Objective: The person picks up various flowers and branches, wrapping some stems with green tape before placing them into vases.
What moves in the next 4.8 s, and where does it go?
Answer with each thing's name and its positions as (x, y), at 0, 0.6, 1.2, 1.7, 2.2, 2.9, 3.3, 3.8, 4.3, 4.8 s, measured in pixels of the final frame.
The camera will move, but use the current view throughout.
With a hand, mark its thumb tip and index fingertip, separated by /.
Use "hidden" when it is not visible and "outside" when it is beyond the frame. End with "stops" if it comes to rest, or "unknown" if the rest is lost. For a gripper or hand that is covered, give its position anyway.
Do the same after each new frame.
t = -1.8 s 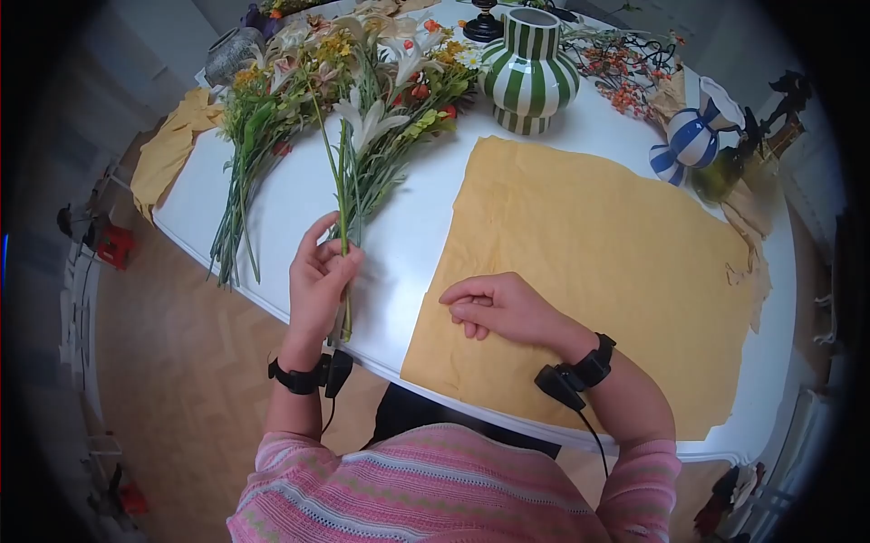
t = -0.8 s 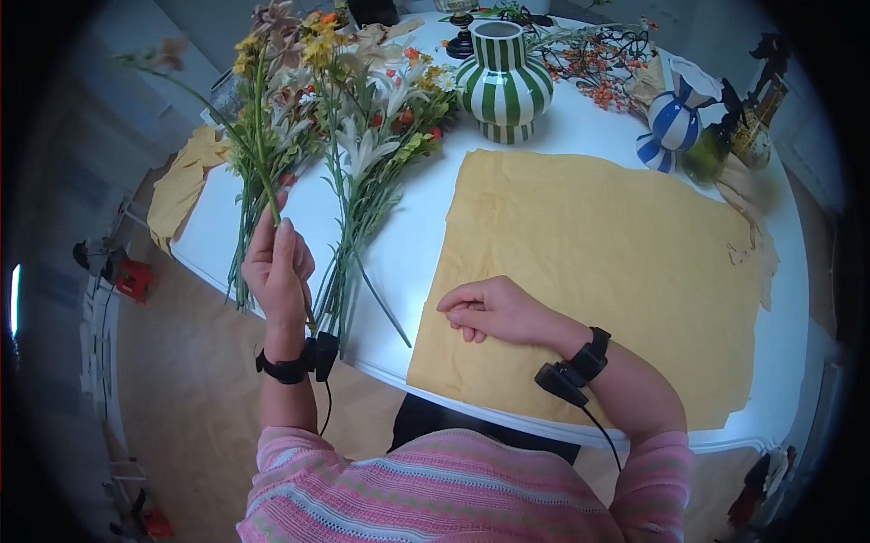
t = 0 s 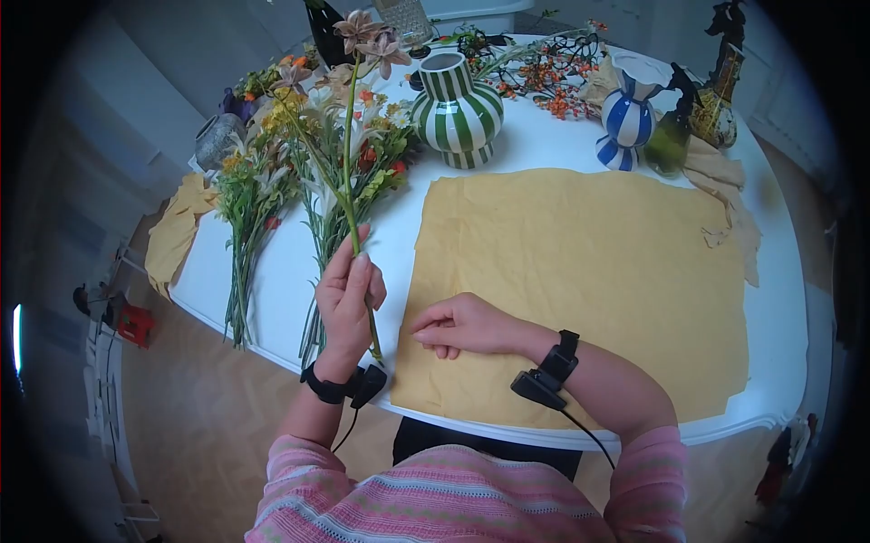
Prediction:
pink orchid stem: (347, 190) (398, 145) (423, 141) (520, 117) outside outside (672, 16) (672, 31) (682, 44) (680, 44)
left hand: (362, 258)/(365, 227) (429, 241)/(417, 205) (425, 244)/(422, 215) (450, 272)/(451, 240) (466, 275)/(465, 237) (476, 284)/(481, 259) (476, 287)/(482, 265) (476, 289)/(483, 270) (475, 289)/(483, 273) (467, 286)/(475, 273)
right hand: (424, 336)/(415, 334) (430, 303)/(427, 312) (439, 284)/(431, 295) (483, 172)/(478, 160) outside outside (650, 32)/(646, 27) (645, 46)/(647, 46) (657, 61)/(668, 57) (534, 101)/(535, 75)

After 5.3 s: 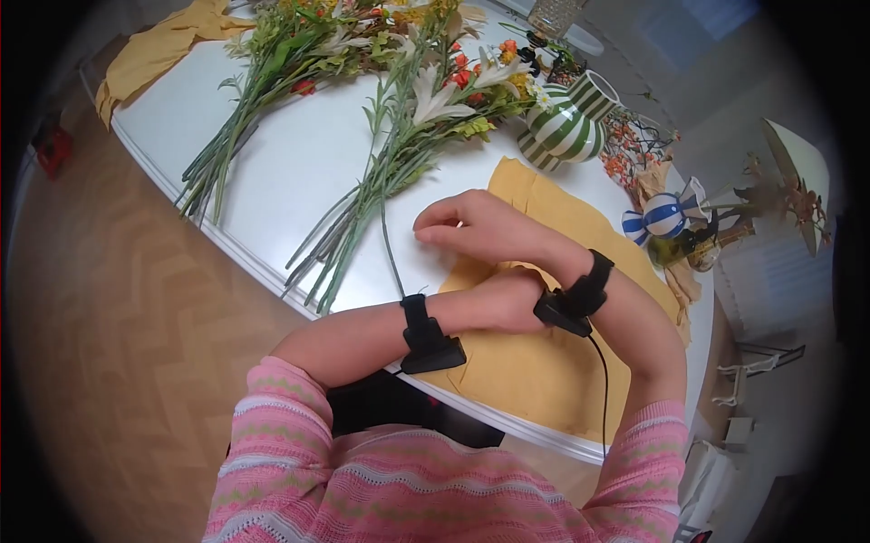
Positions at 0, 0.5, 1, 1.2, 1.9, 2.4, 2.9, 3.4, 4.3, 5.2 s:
yellow flower stem: (391, 143) (425, 124) (550, 98) (618, 133) (662, 224) (806, 261) (619, 190) (576, 164) (600, 174) (738, 109)
left hand: (546, 320)/(543, 308) (551, 325)/(547, 310) (550, 306)/(543, 302) (554, 287)/(554, 288) (486, 154)/(451, 137) (470, 147)/(439, 132) (594, 235)/(599, 225) (629, 276)/(635, 270) (631, 281)/(629, 265) (759, 186)/(756, 182)
right hand: (427, 236)/(423, 233) (404, 248)/(386, 238) (558, 212)/(530, 197) (613, 272)/(587, 254) (656, 385)/(641, 382) (737, 377)/(730, 381) (642, 357)/(626, 351) (618, 344)/(596, 338) (614, 331)/(601, 342) (596, 313)/(582, 305)

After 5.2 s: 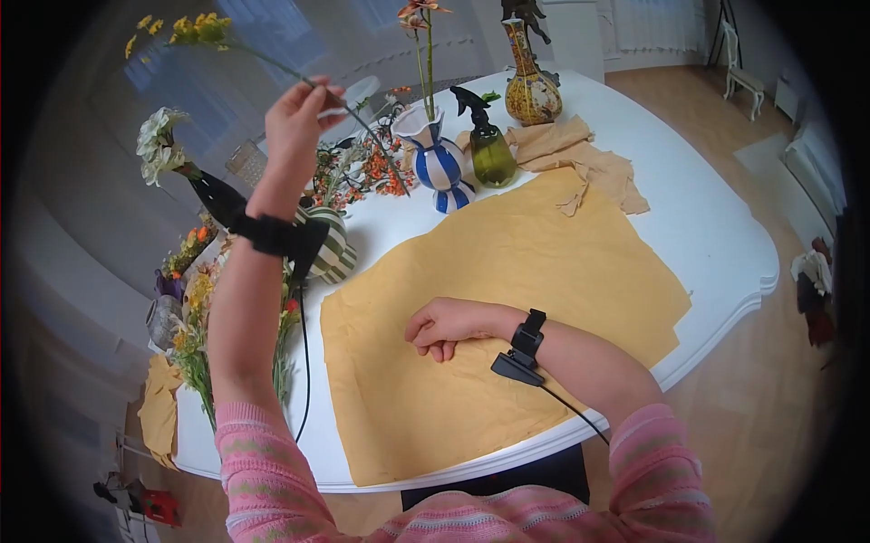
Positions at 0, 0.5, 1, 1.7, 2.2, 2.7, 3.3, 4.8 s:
yellow flower stem: (292, 73) (320, 18) (321, 24) (375, 56) (387, 53) (381, 47) (375, 48) (424, 53)
left hand: (325, 87)/(333, 82) (349, 29)/(356, 26) (343, 33)/(347, 30) (404, 87)/(406, 92) (407, 85)/(407, 89) (400, 82)/(397, 87) (396, 73)/(394, 77) (422, 100)/(419, 103)

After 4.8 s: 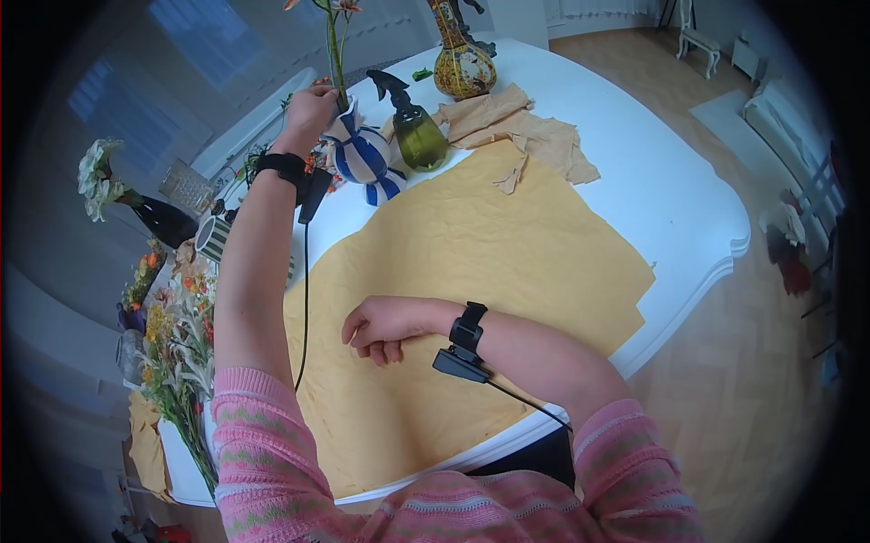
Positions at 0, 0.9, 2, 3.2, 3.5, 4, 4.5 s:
yellow flower stem: (329, 41) (324, 47) hidden (283, 113) stops
red flower branch with brown stem: hidden hidden (227, 360) (227, 360) (227, 360) (240, 362) (246, 378)
left hand: (335, 91)/(335, 93) (339, 111)/(336, 113) (313, 309)/(305, 286) (243, 451)/(239, 445) (230, 442)/(234, 441) (229, 429)/(230, 419) (225, 439)/(223, 426)
right hand: (358, 343)/(354, 344) (358, 343)/(353, 344) (346, 351)/(346, 352) (339, 351)/(341, 349) (339, 350)/(341, 349) (270, 457)/(279, 444) (273, 452)/(279, 437)

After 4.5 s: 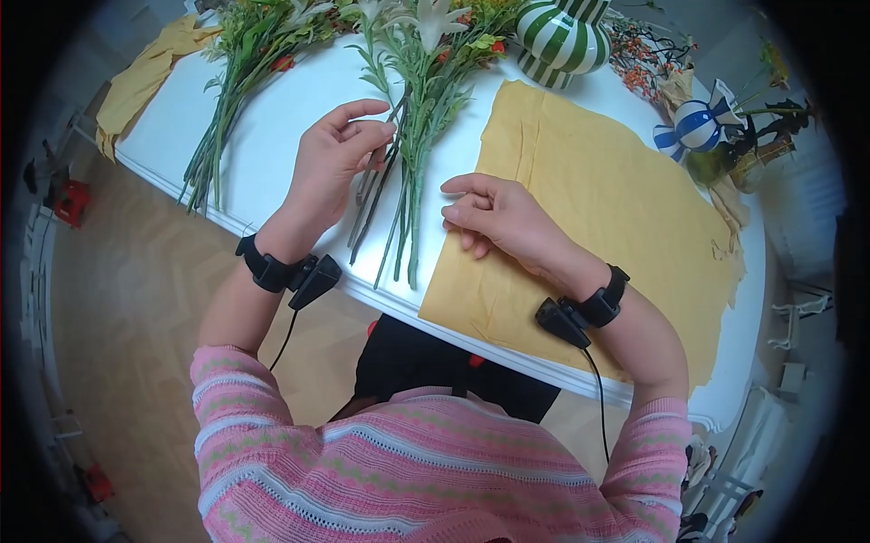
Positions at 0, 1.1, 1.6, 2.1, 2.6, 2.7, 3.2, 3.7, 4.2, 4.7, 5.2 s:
white lily with thick pale stem: (415, 156) (463, 125) (511, 114) (563, 117) (523, 144) (503, 152) (486, 165) (489, 179) stops
yellow flower stem: hidden hidden hidden hidden hidden hidden hidden (491, 133) (506, 130) (510, 125) (523, 115)
red flower branch with brown stem: (405, 92) (388, 91) (373, 82) (368, 77) (392, 79) (394, 83) (420, 98) (432, 105) (415, 97) stops
bunch of white lilies with leafy stems: (419, 115) (396, 116) (382, 94) (378, 78) (409, 89) (413, 93) (449, 117) (461, 129) (433, 121) stops
left hand: (386, 128)/(387, 110) (371, 152)/(369, 119) (358, 132)/(359, 108) (359, 118)/(361, 95) (382, 118)/(395, 122) (390, 121)/(400, 130) (432, 156)/(437, 140) (450, 168)/(441, 142) (414, 142)/(425, 123) (436, 139)/(436, 128) (433, 134)/(436, 126)
right hand: (448, 213)/(445, 197) (467, 174)/(456, 161) (529, 169)/(500, 150) (592, 190)/(549, 161) (542, 214)/(519, 189) (511, 223)/(498, 192) (489, 193)/(503, 159) (491, 185)/(484, 170) (517, 187)/(509, 176) (506, 186)/(504, 197) (546, 168)/(527, 187)

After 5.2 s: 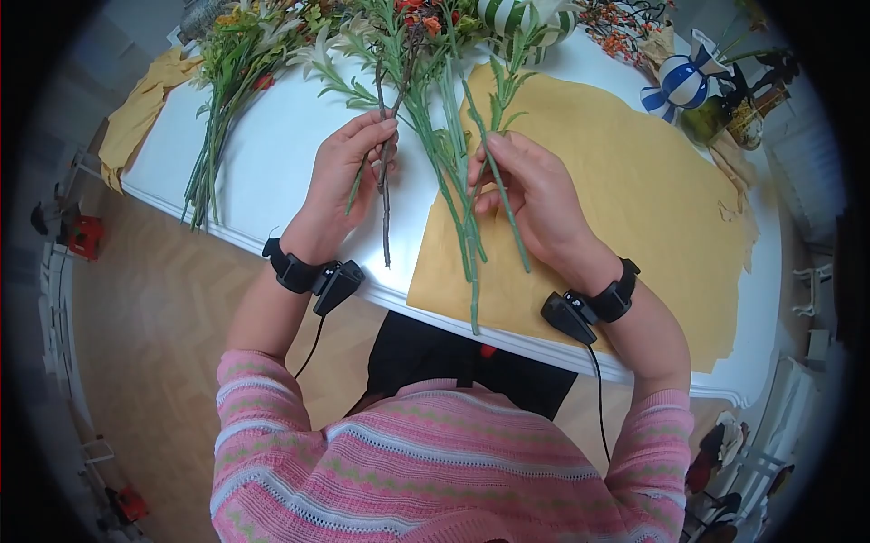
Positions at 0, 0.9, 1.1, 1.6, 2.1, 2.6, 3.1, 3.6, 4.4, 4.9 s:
yellow flower stem: (466, 88) (506, 76) (569, 67) (623, 72) (656, 85) (645, 62) (672, 80) (691, 98) (679, 90) (674, 80)
red flower branch with brown stem: (390, 92) (369, 81) (366, 79) (384, 71) (389, 65) (380, 12) (440, 62) (467, 70) (543, 65) (543, 65)
left hand: (390, 124)/(396, 117) (365, 131)/(368, 122) (355, 131)/(358, 123) (373, 133)/(373, 128) (377, 127)/(372, 112) (353, 88)/(364, 85) (406, 116)/(413, 117) (435, 142)/(427, 124) (638, 131)/(630, 119) (667, 147)/(663, 139)
right hand: (499, 136)/(485, 159) (525, 170)/(498, 170) (587, 155)/(548, 151) (631, 197)/(584, 177) (656, 212)/(612, 188) (639, 169)/(603, 148) (657, 172)/(628, 149) (669, 187)/(645, 166) (653, 203)/(634, 187) (639, 206)/(620, 193)

